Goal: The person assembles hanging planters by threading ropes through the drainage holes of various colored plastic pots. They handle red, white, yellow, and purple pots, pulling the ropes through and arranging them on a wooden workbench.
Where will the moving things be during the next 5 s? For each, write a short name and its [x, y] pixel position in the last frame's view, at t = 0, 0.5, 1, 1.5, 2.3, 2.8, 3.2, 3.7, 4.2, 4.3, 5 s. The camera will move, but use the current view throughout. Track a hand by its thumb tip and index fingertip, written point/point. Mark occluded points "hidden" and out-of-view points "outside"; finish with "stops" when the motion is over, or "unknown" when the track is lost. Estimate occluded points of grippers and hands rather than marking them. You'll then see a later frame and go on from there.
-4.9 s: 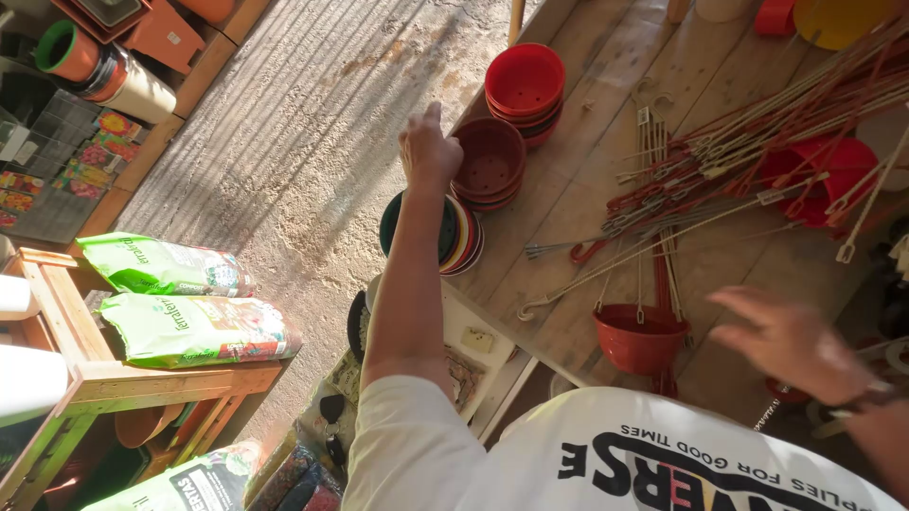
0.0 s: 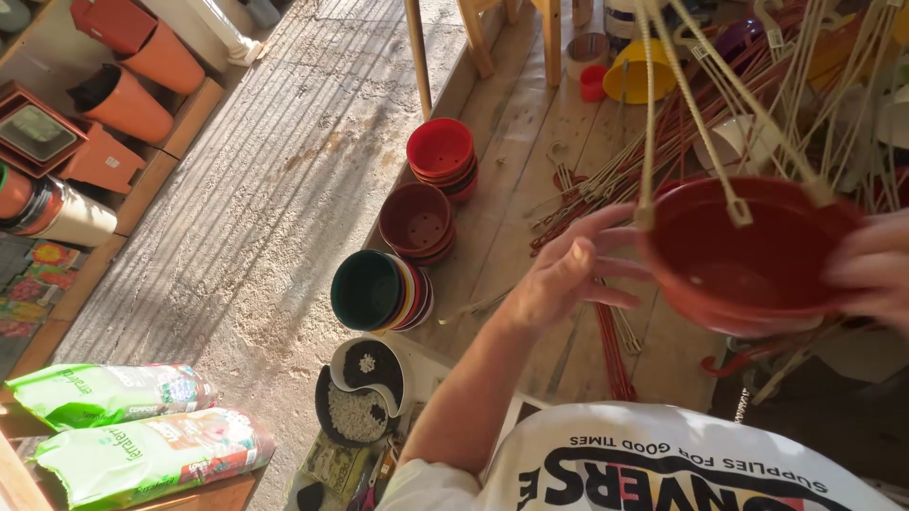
brown plastic pot: [750, 255] [652, 263] [629, 257] [620, 249] [641, 290] [654, 315] [640, 292] [597, 295] [424, 152] [425, 143] [432, 143]
beige rope-style pot hanger: [696, 99] [641, 113] [684, 110] [738, 167] [721, 117] [735, 138] [758, 159] [732, 153] [734, 194] [733, 196] [730, 172]
beige rope-style pot hanger: [483, 304] [483, 304] [483, 304] [483, 304] [483, 304] [483, 304] [483, 304] [483, 304] [483, 304] [483, 304] [577, 229]
left hand: [583, 242]/[641, 209] [602, 277]/[626, 206] [582, 267]/[586, 210] [572, 263]/[577, 206] [599, 269]/[618, 240] [631, 278]/[633, 280] [591, 284]/[631, 235] [560, 282]/[584, 247] [394, 178]/[385, 153] [393, 170]/[378, 142] [524, 286]/[519, 293]
right hand: [866, 265]/[842, 236] [746, 226]/[752, 198] [694, 204]/[700, 205] [690, 193]/[695, 198] [686, 210]/[667, 208] [637, 240]/[654, 265] [664, 206]/[660, 215] [678, 212]/[674, 220] [719, 241]/[724, 207] [719, 245]/[717, 217] [714, 231]/[705, 221]

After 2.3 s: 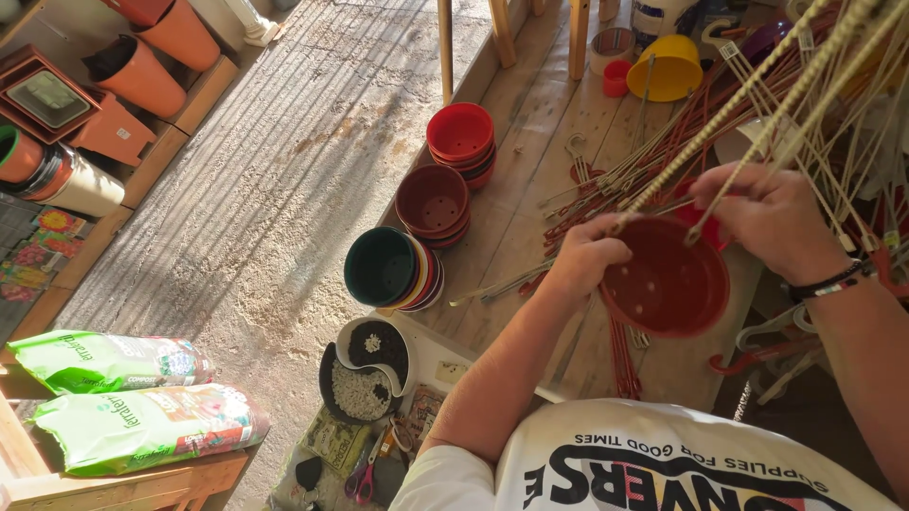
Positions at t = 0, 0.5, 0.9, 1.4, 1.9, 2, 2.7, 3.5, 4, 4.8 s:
brown plastic pot: [665, 277] [674, 304] [663, 279] [617, 283] [449, 132] [450, 124] stops
beige rope-style pot hanger: [760, 106] [774, 127] [795, 150] [767, 144] [761, 190] [761, 191] [760, 167] [763, 166] hidden hidden
bright red plastic pot: [699, 216] [699, 216] [699, 216] [699, 216] [699, 216] [699, 216] [699, 216] [657, 315] [691, 334] [663, 207]
beige rope-style pot hanger: [511, 282] [511, 282] [511, 282] [511, 282] [511, 282] [511, 282] [604, 213] [533, 296] [595, 216] [736, 73]
grey plastic pot hanger: hidden hidden hidden hidden [586, 214] [586, 214] [586, 214] [590, 255] [593, 272] [596, 292]
left hand: [623, 254]/[643, 226] [654, 265]/[656, 268] [615, 268]/[657, 222] [580, 268]/[605, 235] [417, 156]/[409, 130] [416, 148]/[402, 119] [539, 273]/[533, 280] [444, 318]/[460, 323] [520, 209]/[530, 191] [622, 206]/[635, 180]
right hand: [714, 200]/[696, 197] [664, 226]/[680, 252] [693, 195]/[688, 203] [706, 202]/[702, 210] [743, 236]/[749, 202] [743, 240]/[742, 212] [738, 225]/[730, 215] [743, 218]/[761, 199] [679, 309]/[653, 295] [729, 157]/[740, 153]

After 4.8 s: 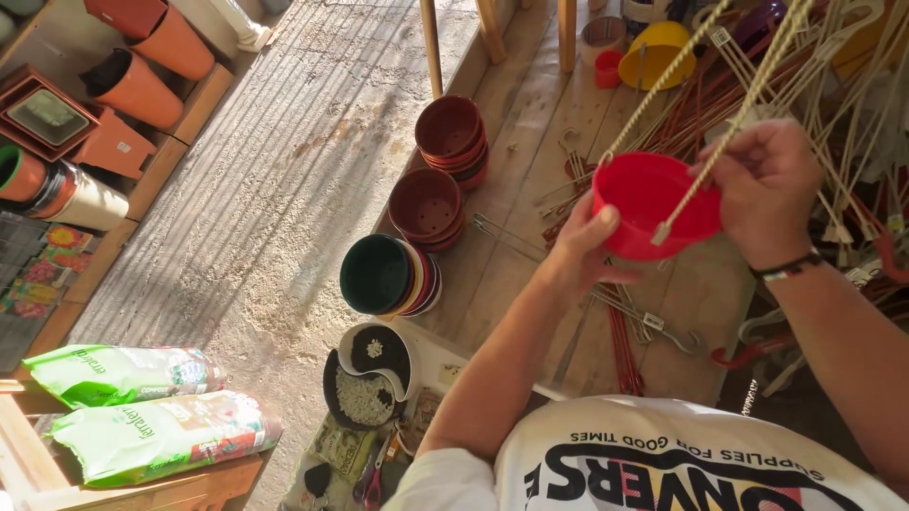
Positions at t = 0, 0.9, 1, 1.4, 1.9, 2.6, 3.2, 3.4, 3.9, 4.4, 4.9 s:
bright red plastic pot: [656, 207] [622, 216] [621, 218] [622, 220] [624, 223] [627, 223] [630, 229] [630, 229] [648, 252] [659, 279] [645, 255]
beige rope-style pot hanger: [717, 78] [777, 137] [783, 135] [780, 140] [779, 142] [780, 135] [778, 112] [777, 112] [647, 81] [496, 141] [625, 82]
left hand: [611, 213]/[627, 181] [576, 234]/[582, 186] [573, 236]/[582, 183] [574, 239]/[586, 183] [575, 242]/[589, 186] [578, 242]/[590, 187] [582, 244]/[597, 198] [581, 245]/[596, 197] [599, 239]/[628, 220] [620, 250]/[641, 247] [580, 195]/[621, 209]
right hand: [723, 152]/[734, 148] [681, 172]/[683, 172] [688, 175]/[686, 176] [692, 175]/[691, 179] [697, 172]/[692, 180] [699, 172]/[696, 180] [701, 172]/[695, 185] [712, 170]/[708, 180] [677, 171]/[681, 180] [628, 214]/[620, 216] [667, 181]/[661, 187]

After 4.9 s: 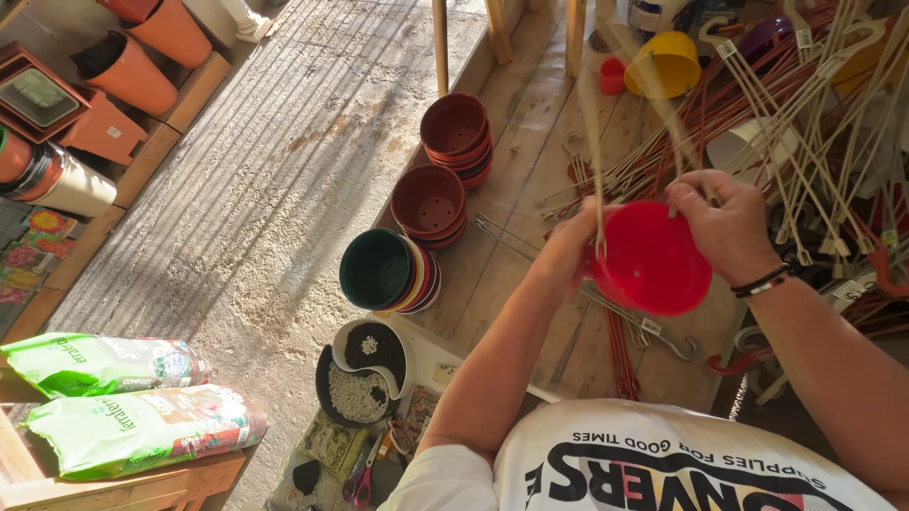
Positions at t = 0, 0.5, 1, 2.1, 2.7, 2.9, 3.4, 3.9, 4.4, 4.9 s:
bright red plastic pot: [652, 258] [627, 240] [627, 236] [629, 202] [633, 208] [632, 215] [651, 269] [654, 264] [646, 276] [560, 195]
beige rope-style pot hanger: [639, 85] [675, 97] [717, 101] [768, 87] [766, 86] [741, 74] [746, 94] [760, 89] [705, 87] [764, 143]
left hand: [592, 196]/[631, 212] [604, 243]/[610, 193] [596, 235]/[612, 192] [581, 204]/[594, 166] [580, 211]/[593, 169] [586, 212]/[595, 173] [623, 236]/[649, 221] [616, 235]/[650, 209] [617, 249]/[658, 231] [517, 183]/[520, 170]
right hand: [677, 186]/[670, 192] [682, 196]/[651, 197] [673, 190]/[667, 173] [704, 153]/[700, 171] [708, 164]/[710, 170] [704, 162]/[707, 172] [658, 189]/[642, 194] [673, 166]/[657, 193] [657, 181]/[656, 203] [758, 193]/[775, 228]

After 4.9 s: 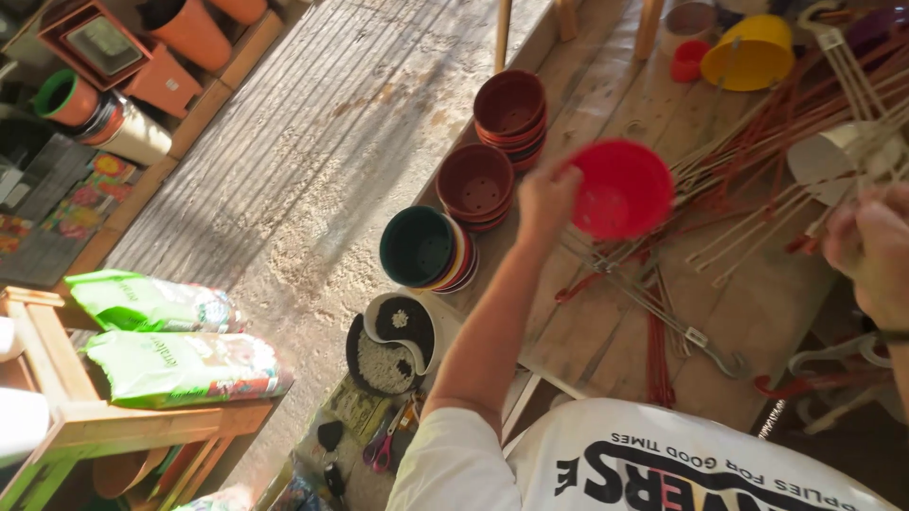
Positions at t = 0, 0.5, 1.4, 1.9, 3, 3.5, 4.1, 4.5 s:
bright red plastic pot: [618, 190] [507, 73] [544, 103] stops
beige rope-style pot hanger: [869, 156] [854, 117] [744, 133] [860, 173] [677, 128] [782, 101] outside outside
grey plastic pot hanger: [646, 302] [646, 302] [652, 303] [663, 324] [646, 181] [754, 143] [864, 99] [844, 133]
white plastic pot: [838, 160] [838, 160] [838, 160] [838, 160] [793, 203] [803, 204] [855, 198] [758, 229]
red-brown pot hanger: [646, 244] [646, 244] [646, 244] [662, 259] [651, 230] [566, 214] [681, 167] [654, 151]
left hand: [574, 173]/[578, 159] [474, 111]/[459, 97] [627, 315]/[652, 291] [628, 312]/[644, 312] [632, 226]/[643, 222] [653, 183]/[667, 169] [694, 196]/[665, 181] [652, 121]/[641, 150]
right hand: [851, 212]/[866, 253] [820, 280]/[821, 277] [760, 323]/[764, 314] [825, 312]/[821, 316] [669, 260]/[683, 209] [670, 186]/[670, 160] [757, 130]/[776, 120] [809, 132]/[805, 132]

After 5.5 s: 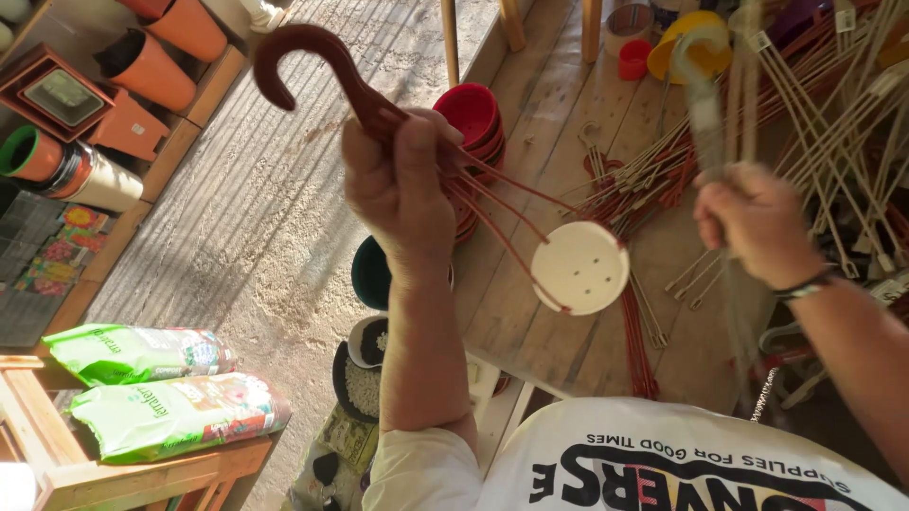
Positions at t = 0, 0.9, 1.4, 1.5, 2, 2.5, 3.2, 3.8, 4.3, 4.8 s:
beige rope-style pot hanger: [743, 92] [620, 159] [582, 229] [550, 212] stops
grey plastic pot hanger: [717, 177] [574, 186] stops
white plastic pot: [579, 268] [522, 257] [524, 266] [528, 271] [580, 283] [631, 250] [652, 239] [664, 249] [674, 275] [683, 238]
red-brown pot hanger: [454, 170] [424, 150] [447, 148] [445, 148] [587, 118] [636, 75] [822, 148] [829, 143] [807, 87] [757, 76]
left hand: [416, 122]/[417, 133] [414, 115]/[412, 129] [440, 109]/[428, 122] [440, 104]/[427, 114] [609, 91]/[611, 78] [646, 2]/[645, 6] [625, 232]/[639, 190] [624, 247]/[646, 195] [661, 208]/[676, 231] [668, 206]/[666, 221]
right hand: [709, 189]/[700, 191] [626, 236]/[621, 250] [623, 280]/[638, 292] [629, 276]/[653, 264] [718, 120]/[710, 120] [670, 218]/[679, 221] [684, 183]/[681, 191] [712, 158]/[702, 181] [673, 212]/[662, 220] [695, 163]/[687, 172]

